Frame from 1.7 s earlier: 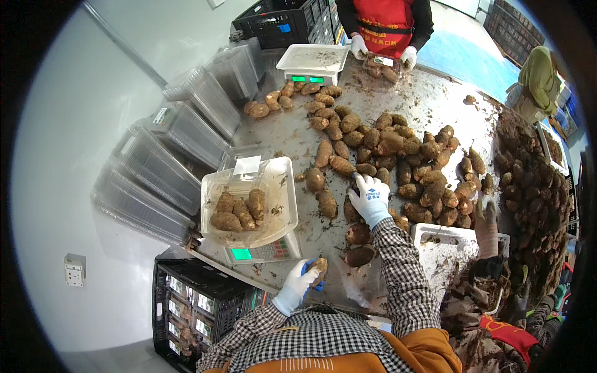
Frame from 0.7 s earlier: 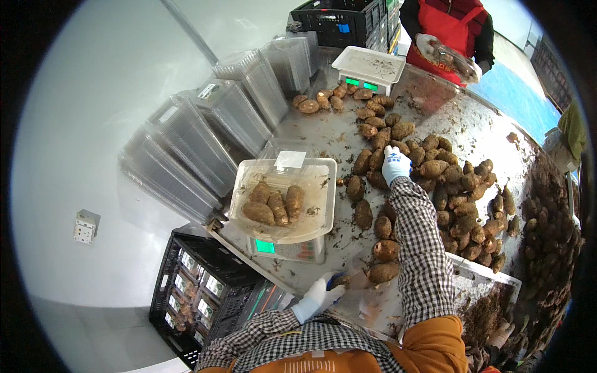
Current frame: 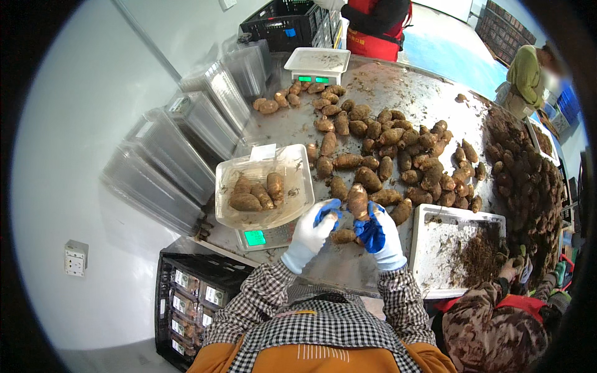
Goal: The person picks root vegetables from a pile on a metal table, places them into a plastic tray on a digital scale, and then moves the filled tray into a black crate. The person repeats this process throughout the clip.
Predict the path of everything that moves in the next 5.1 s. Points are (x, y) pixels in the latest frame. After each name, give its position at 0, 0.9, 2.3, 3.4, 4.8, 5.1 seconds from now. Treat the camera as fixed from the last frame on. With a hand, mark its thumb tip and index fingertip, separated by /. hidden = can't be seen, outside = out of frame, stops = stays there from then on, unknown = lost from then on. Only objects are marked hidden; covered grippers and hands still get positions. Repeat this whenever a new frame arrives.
clear plastic clamshell box: (261, 188) (261, 188) (261, 188) (261, 186) (194, 245) (179, 312)
oval brown taro root: (357, 200) (333, 241) (245, 203) (245, 203) hidden hidden
left hand: (333, 217)/(336, 204) (324, 248)/(336, 213) (183, 208)/(183, 202) (218, 202)/(213, 192) (187, 266)/(194, 244) (191, 320)/(191, 311)
right hand: (376, 207)/(367, 203) (364, 245)/(348, 237) (362, 233)/(361, 220) (301, 129)/(287, 129) (251, 255)/(242, 237) (225, 312)/(217, 303)

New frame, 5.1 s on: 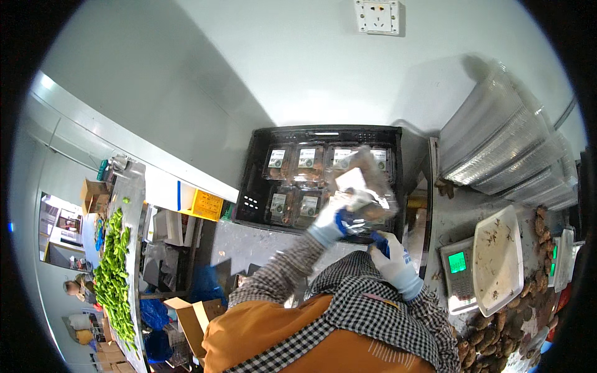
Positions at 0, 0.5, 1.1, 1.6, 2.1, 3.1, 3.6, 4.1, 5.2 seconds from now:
clear plastic clamshell box: (364, 189) (302, 207) (301, 208) hidden hidden hidden hidden hidden hidden
plump taro root with pale tip: hidden hidden hidden hidden hidden (458, 347) (462, 347) (449, 358) (456, 346)
left hand: (349, 199)/(358, 194) (297, 205)/(297, 206) (315, 161)/(308, 154) (453, 122)/(461, 101) (518, 112)/(527, 96) (471, 328)/(485, 332) (465, 333)/(457, 339) (441, 355)/(464, 347) (444, 338)/(471, 334)
right hand: (380, 248)/(385, 233) (478, 226)/(475, 226) (499, 83)/(506, 93) (517, 85)/(521, 93) unknown

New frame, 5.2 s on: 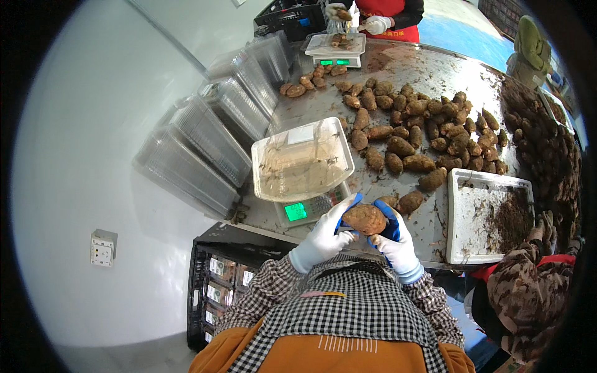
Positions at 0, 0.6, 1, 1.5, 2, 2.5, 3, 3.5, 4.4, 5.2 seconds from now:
plump taro root with pale tip: (364, 219) (345, 211) (299, 168) (297, 163) stops
plump brown taro root: (410, 202) (410, 202) (410, 202) (407, 197) (387, 222) (374, 210) (369, 212) (337, 182) (316, 168) (316, 168)
long brown taro root: (432, 179) (432, 179) (432, 179) (432, 179) (432, 179) (432, 179) (432, 179) (432, 179) (413, 185) (367, 198)
left hand: (354, 234)/(357, 197) (354, 226)/(344, 188) (298, 176)/(300, 149) (345, 188)/(348, 167) (358, 209)/(382, 208) (359, 206)/(367, 191) (366, 236)/(355, 181) (339, 200)/(328, 164) (358, 202)/(362, 192) (342, 204)/(347, 186)
right hand: (371, 240)/(378, 204) (351, 233)/(362, 199) (397, 214)/(396, 217) (402, 194)/(416, 191) (382, 240)/(395, 206) (379, 233)/(390, 204) (387, 223)/(384, 199) (384, 215)/(381, 196) (415, 192)/(418, 176) (396, 198)/(383, 184)

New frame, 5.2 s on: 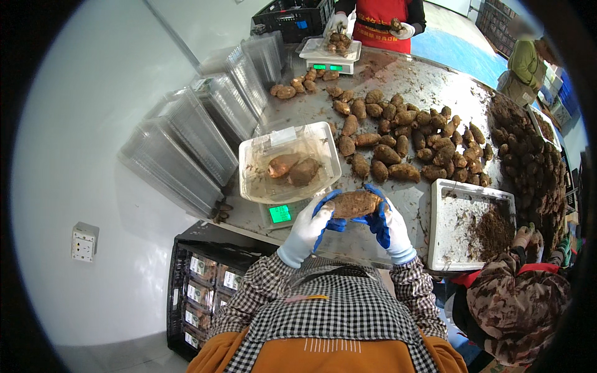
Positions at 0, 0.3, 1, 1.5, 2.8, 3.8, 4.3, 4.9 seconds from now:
long brown taro root: (354, 204) (352, 205) (354, 212) (360, 213) (351, 215) (333, 211) (341, 205) (340, 215)
left hand: (329, 209)/(334, 191) (328, 214)/(331, 190) (342, 218)/(337, 185) (358, 234)/(356, 193) (340, 211)/(356, 200) (323, 212)/(341, 197) (339, 223)/(339, 183) (338, 236)/(341, 194)
right hand: (382, 205)/(369, 191) (385, 207)/(370, 188) (376, 224)/(358, 198) (382, 226)/(359, 205) (368, 220)/(366, 204) (383, 204)/(379, 193) (362, 213)/(367, 197) (369, 215)/(370, 207)

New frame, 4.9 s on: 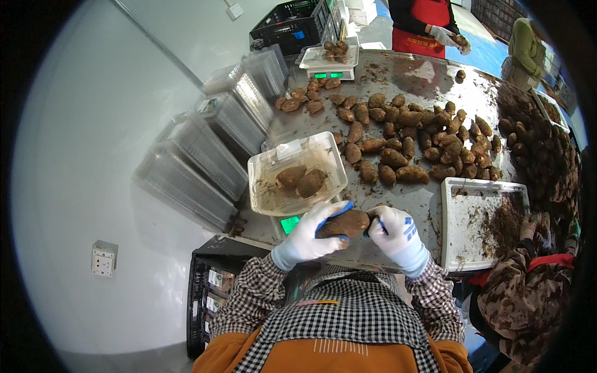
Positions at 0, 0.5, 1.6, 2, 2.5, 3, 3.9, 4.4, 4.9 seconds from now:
plump brown taro root: (311, 183) (311, 183) (311, 183) (311, 181) (310, 172) (304, 168) (304, 168) (304, 168) hidden
long brown taro root: (343, 224) (348, 220) (277, 189) (280, 189) (284, 190) (288, 190) (288, 190) hidden hidden
left hand: (344, 244)/(344, 203) (345, 239)/(348, 199) (282, 204)/(275, 178) (298, 193)/(307, 185) (305, 196)/(307, 173) (252, 162)/(251, 151) (254, 181)/(252, 169) (298, 189)/(298, 178) (276, 203)/(266, 188)
right hand: (373, 222)/(375, 214) (371, 220)/(372, 214) (381, 220)/(379, 210) (369, 219)/(368, 210) (382, 217)/(381, 208) (390, 209)/(391, 212) (413, 201)/(413, 196) (320, 124)/(319, 129) (332, 171)/(324, 154)

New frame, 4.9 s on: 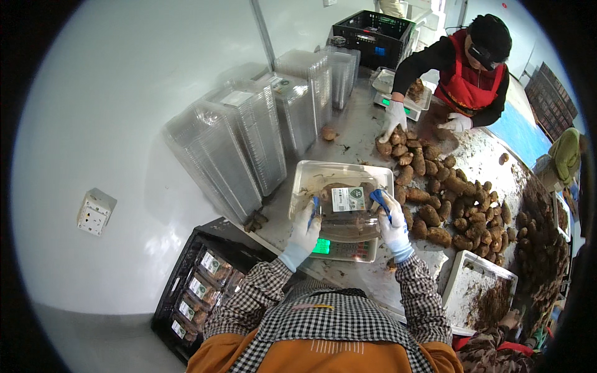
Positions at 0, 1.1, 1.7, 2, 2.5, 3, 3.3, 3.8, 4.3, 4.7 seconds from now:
clear plastic clamshell box: (347, 207) (239, 258) (210, 353) (217, 354) (207, 349) hidden hidden hidden hidden hidden
clear plastic clamshell box: hidden hidden hidden hidden hidden (205, 120) (202, 138) (311, 118) (351, 194) (369, 194)
left hand: (316, 218)/(311, 199) (245, 275)/(249, 262) (205, 353)/(205, 355) (218, 357)/(212, 363) (181, 327)/(170, 325) (180, 212)/(173, 193) (199, 153)/(177, 128) (214, 192)/(184, 168) (326, 236)/(339, 218) (349, 247)/(367, 229)
right hand: (383, 210)/(384, 192) (283, 288)/(276, 275) (286, 266)/(283, 266) (296, 260)/(293, 261) (247, 187)/(247, 180) (196, 132)/(200, 131) (190, 121)/(190, 118) (317, 200)/(319, 191) (400, 236)/(414, 222) (393, 225)/(406, 212)

